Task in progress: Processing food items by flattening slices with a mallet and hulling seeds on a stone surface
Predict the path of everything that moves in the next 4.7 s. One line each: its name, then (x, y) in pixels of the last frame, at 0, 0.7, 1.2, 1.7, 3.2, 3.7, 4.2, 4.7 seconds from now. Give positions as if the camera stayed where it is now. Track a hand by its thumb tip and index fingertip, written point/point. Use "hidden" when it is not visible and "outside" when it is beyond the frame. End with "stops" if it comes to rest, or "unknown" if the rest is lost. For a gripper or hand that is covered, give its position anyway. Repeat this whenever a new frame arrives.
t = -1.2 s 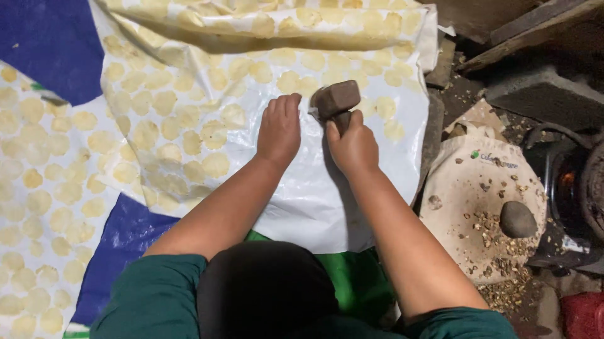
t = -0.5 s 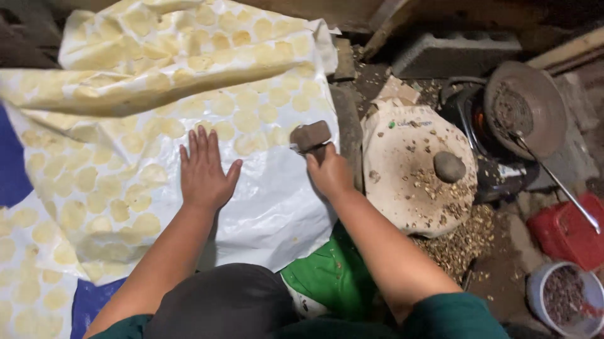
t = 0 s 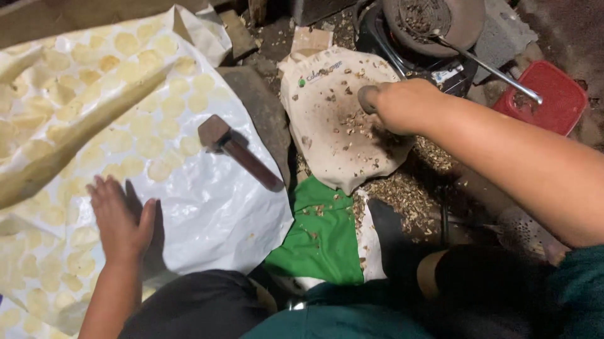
rounded gray pounding stone: (372, 99) (379, 102) (379, 102) (379, 102) (393, 121) (361, 121) (367, 125) (362, 117)
left hand: (149, 203)/(106, 181) (252, 263)/(249, 206) unknown
right hand: (371, 122)/(375, 112) (390, 139)/(393, 148) (407, 22)/(427, 30) (397, 42)/(401, 38) (383, 124)/(390, 108) (362, 127)/(359, 109) (363, 130)/(361, 115) (359, 121)/(362, 106)

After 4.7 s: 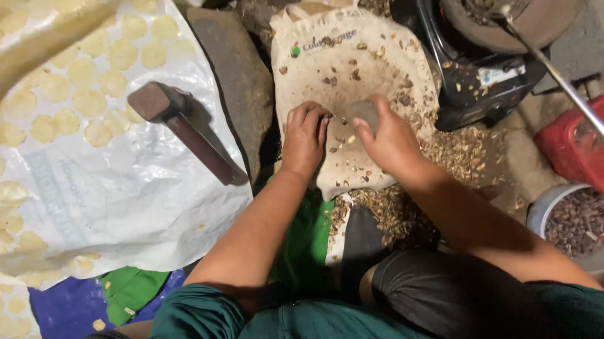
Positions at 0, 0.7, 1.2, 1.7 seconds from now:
rounded gray pounding stone: (362, 116) (349, 106) (352, 120) (347, 110)
right hand: (353, 123)/(366, 100) (346, 116)/(354, 91) (348, 128)/(352, 102) (345, 121)/(352, 96)

